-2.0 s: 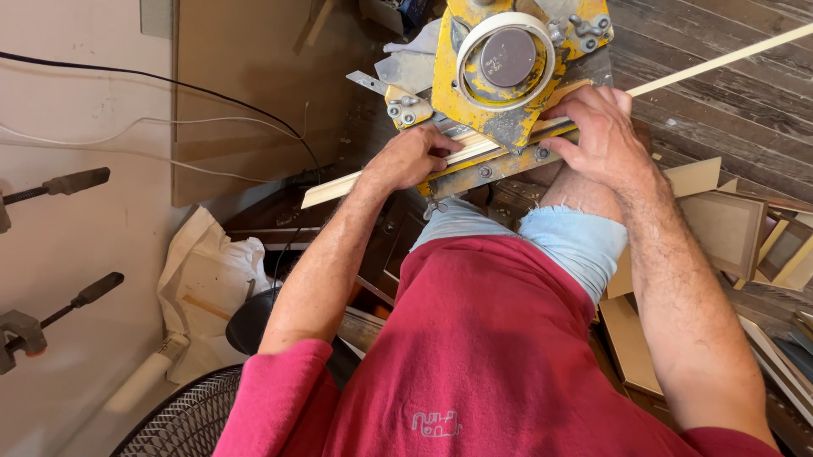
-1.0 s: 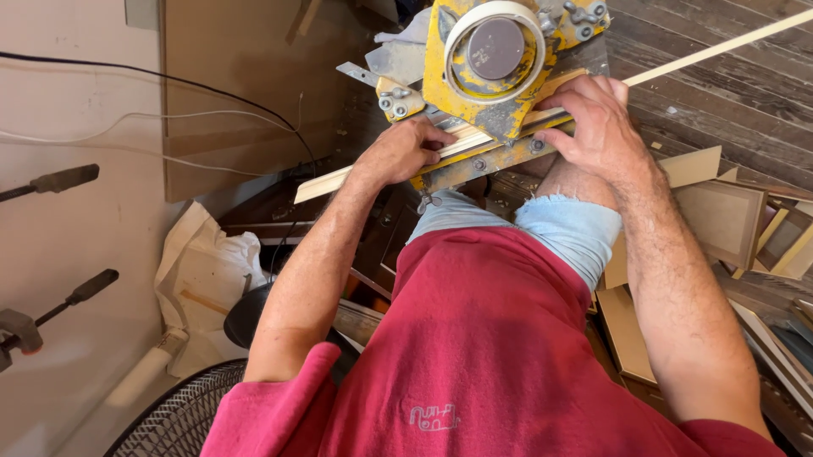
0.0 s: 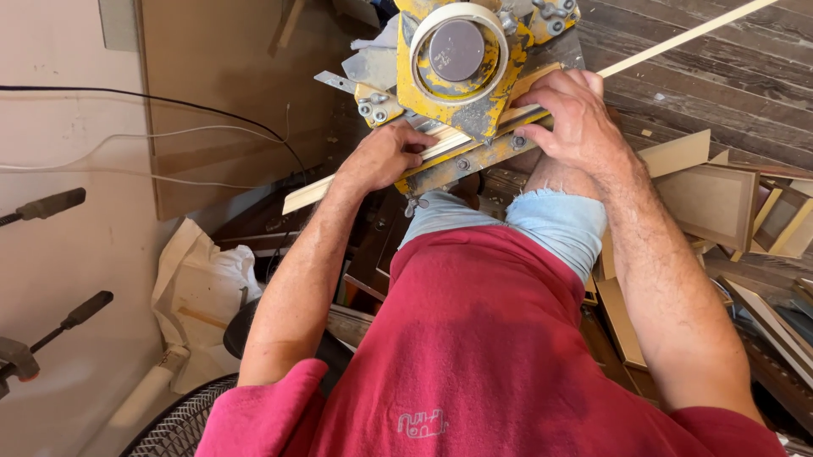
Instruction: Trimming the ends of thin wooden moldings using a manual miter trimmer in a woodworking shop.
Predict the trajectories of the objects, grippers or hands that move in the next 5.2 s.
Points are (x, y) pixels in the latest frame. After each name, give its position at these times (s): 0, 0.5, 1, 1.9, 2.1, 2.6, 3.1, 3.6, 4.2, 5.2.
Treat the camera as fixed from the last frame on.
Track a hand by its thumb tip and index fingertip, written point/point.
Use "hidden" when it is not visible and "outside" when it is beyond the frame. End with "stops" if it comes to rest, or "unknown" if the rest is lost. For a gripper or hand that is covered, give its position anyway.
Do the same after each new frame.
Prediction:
long thin wooden molding strip: (661, 48) (657, 49) (643, 56) (640, 64) (632, 68) (638, 62) (635, 64) (636, 64) (637, 56) (673, 34)
short mitered wooden molding piece: (440, 132) (443, 133) (441, 133) (441, 135) (430, 141) (413, 137) stops
left hand: (418, 161)/(437, 143) (419, 159)/(435, 141) (418, 156)/(433, 140) (417, 157)/(434, 143) (398, 167)/(415, 150) (383, 155)/(397, 141) (388, 151)/(401, 150) (396, 146)/(400, 140) (383, 153)/(402, 140) (383, 152)/(402, 144)
right hand: (512, 137)/(521, 106) (512, 135)/(522, 110) (515, 132)/(526, 106) (511, 142)/(515, 113) (513, 141)/(521, 111) (519, 140)/(528, 110) (520, 139)/(529, 112) (519, 139)/(525, 112) (528, 120)/(539, 110) (601, 68)/(606, 63)

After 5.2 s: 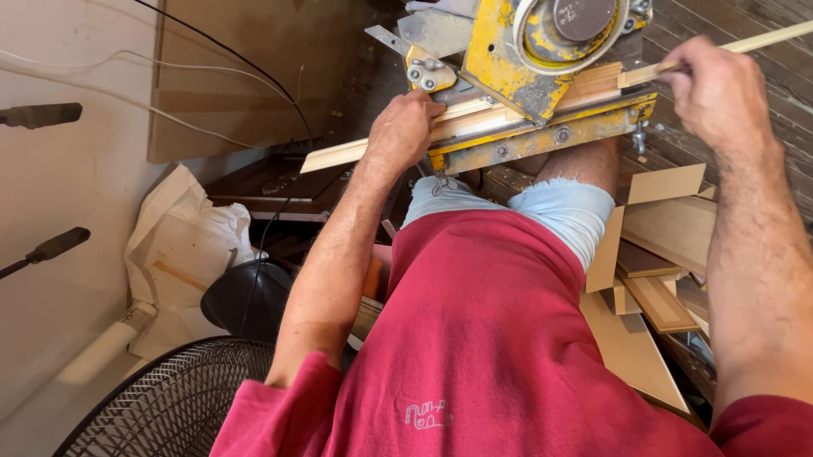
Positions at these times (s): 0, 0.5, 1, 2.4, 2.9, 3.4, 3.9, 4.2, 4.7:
long thin wooden molding strip: (743, 46) (696, 54) stops
short mitered wooden molding piece: (462, 108) (457, 111) (450, 115) (443, 115) stops
left hand: (424, 118)/(443, 114) (439, 125)/(444, 117) (431, 123)/(442, 122) (394, 139)/(390, 141) (393, 138)/(388, 141) (391, 136)/(388, 139) (410, 134)/(411, 123) stops
right hand: (662, 70)/(667, 66) (445, 162)/(449, 120) (453, 128)/(454, 114) (448, 128)/(456, 111) (448, 129)/(456, 112) (452, 129)/(449, 113) stops

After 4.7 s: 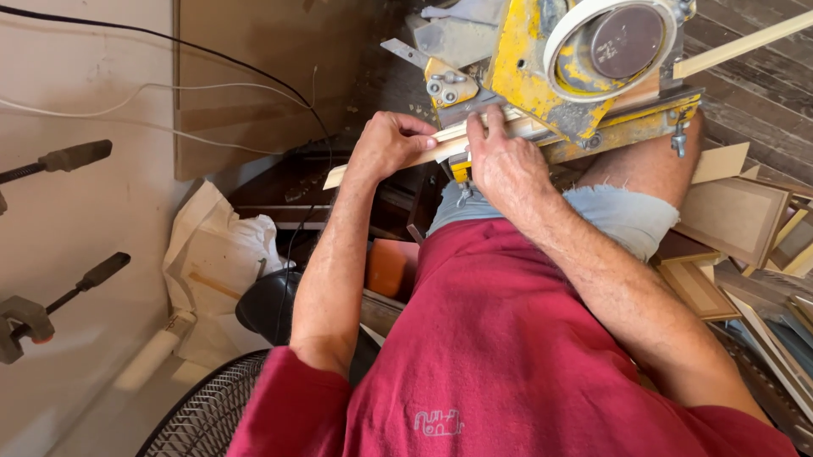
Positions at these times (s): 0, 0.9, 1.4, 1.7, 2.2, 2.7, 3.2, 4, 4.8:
left hand: (437, 143)/(436, 131) (441, 142)/(441, 129) (443, 142)/(442, 129) (439, 144)/(439, 131) (440, 142)/(440, 130) (441, 142)/(441, 130) (441, 141)/(440, 130) (436, 145)/(427, 140) (425, 146)/(419, 145)

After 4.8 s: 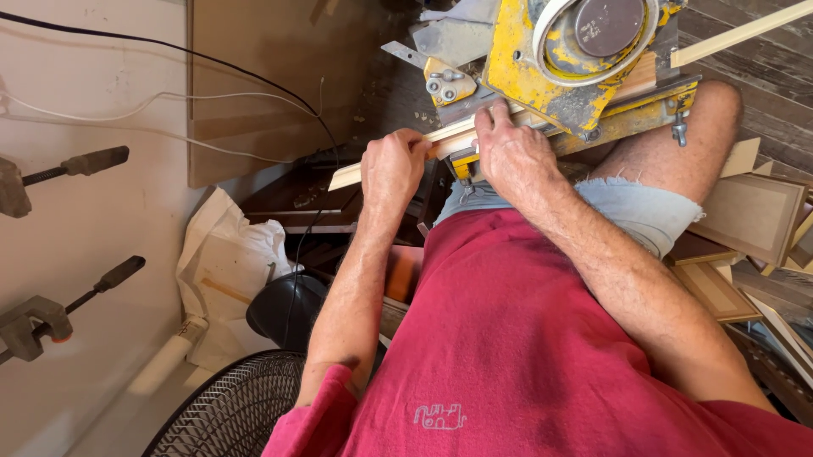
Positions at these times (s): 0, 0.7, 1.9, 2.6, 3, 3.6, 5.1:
short mitered wooden molding piece: (465, 124) (466, 123) (476, 120) (477, 118) (477, 117) (461, 117) (475, 205)
short pale wooden molding piece: hidden hidden hidden hidden hidden (464, 122) (490, 198)
left hand: (426, 144)/(421, 144) (448, 133)/(450, 128) (451, 135)/(456, 127) (450, 132)/(456, 125) (451, 133)/(455, 124) (430, 134)/(433, 124) (495, 233)/(490, 211)
right hand: (480, 139)/(485, 116) (480, 139)/(485, 118) (467, 141)/(472, 115) (460, 141)/(475, 113) (462, 142)/(465, 118) (465, 170)/(451, 138) (477, 194)/(477, 200)

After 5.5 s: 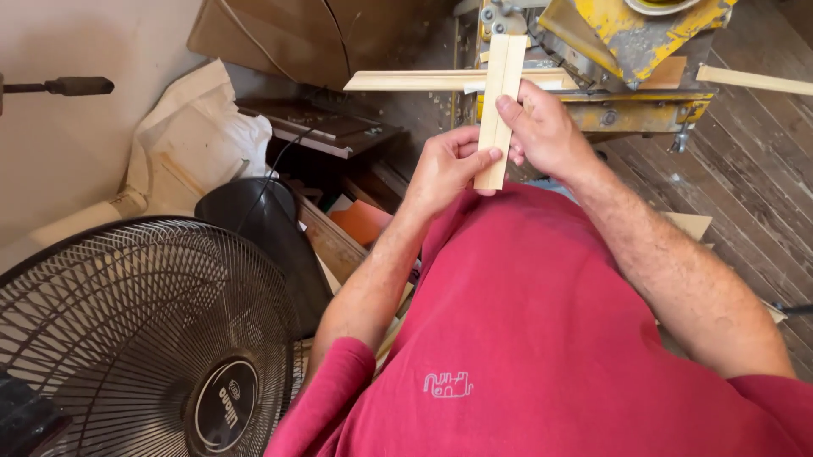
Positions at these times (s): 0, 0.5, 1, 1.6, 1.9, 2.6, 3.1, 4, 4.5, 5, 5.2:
long thin wooden molding strip: (756, 81) (756, 81) (756, 81) (756, 81) (756, 81) outside outside (781, 102) (790, 83) (799, 63) (808, 74)
short mitered wooden molding piece: (490, 112) (498, 105) (577, 51) (767, 77) (806, 85) outside (797, 155) (645, 204) (538, 139) (712, 161) (674, 161)
short pale wooden molding piece: (508, 110) (516, 104) (765, 20) outside hidden hidden hidden hidden hidden hidden hidden
left hand: (499, 152)/(505, 142) (503, 145)/(504, 129) (593, 115)/(603, 89) (788, 110)/(786, 108) outside (811, 121)/(783, 120) (723, 125)/(723, 137) (620, 189)/(602, 180) (498, 128)/(505, 131) (684, 104)/(675, 115) (632, 133)/(632, 135)
right hand: (496, 100)/(494, 110) (507, 87)/(501, 108) (727, 49)/(678, 59) outside outside (775, 79)/(752, 80) (743, 129)/(739, 129) outside unknown

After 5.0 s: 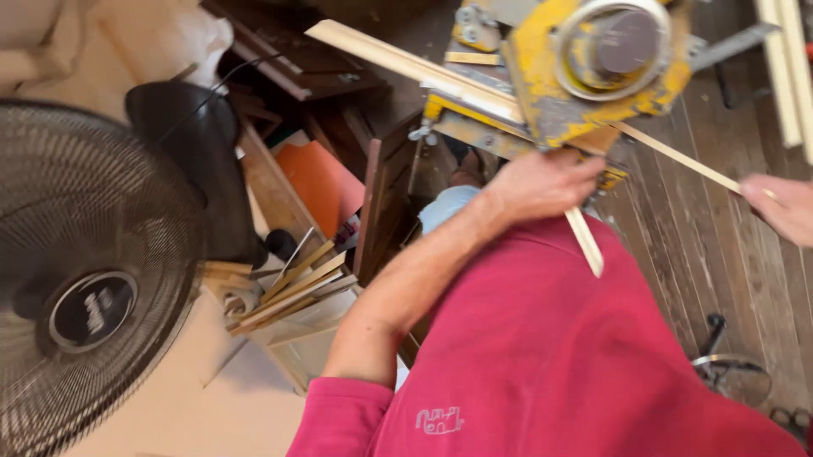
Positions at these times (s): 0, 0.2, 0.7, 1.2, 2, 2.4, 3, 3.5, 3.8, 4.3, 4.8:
long thin wooden molding strip: (705, 171) (702, 184) (703, 178) (717, 172) (715, 171) (724, 170) (732, 176) (727, 174) (695, 187) (629, 256) (567, 226)
short mitered wooden molding piece: (583, 239) (562, 225) (622, 202) (629, 183) (629, 180) (630, 179) (631, 181) (628, 186) (527, 223) (504, 223) (411, 148)
left hand: (584, 182)/(574, 188) (541, 188)/(539, 190) (574, 170)/(615, 138) (582, 159)/(603, 132) (590, 152)/(603, 129) (583, 157)/(603, 131) (584, 157)/(602, 131) (582, 160)/(603, 132) (510, 202)/(521, 190) (478, 185)/(496, 172) (387, 138)/(397, 139)
right hand: (749, 186)/(739, 200) (728, 187)/(716, 203) (725, 176)/(711, 193) (649, 128)/(647, 160) (627, 122)/(640, 150) (627, 121)/(648, 146) (624, 121)/(653, 146) (630, 126)/(638, 153) (653, 160)/(662, 190) (523, 199)/(528, 212) (546, 225)/(560, 237)

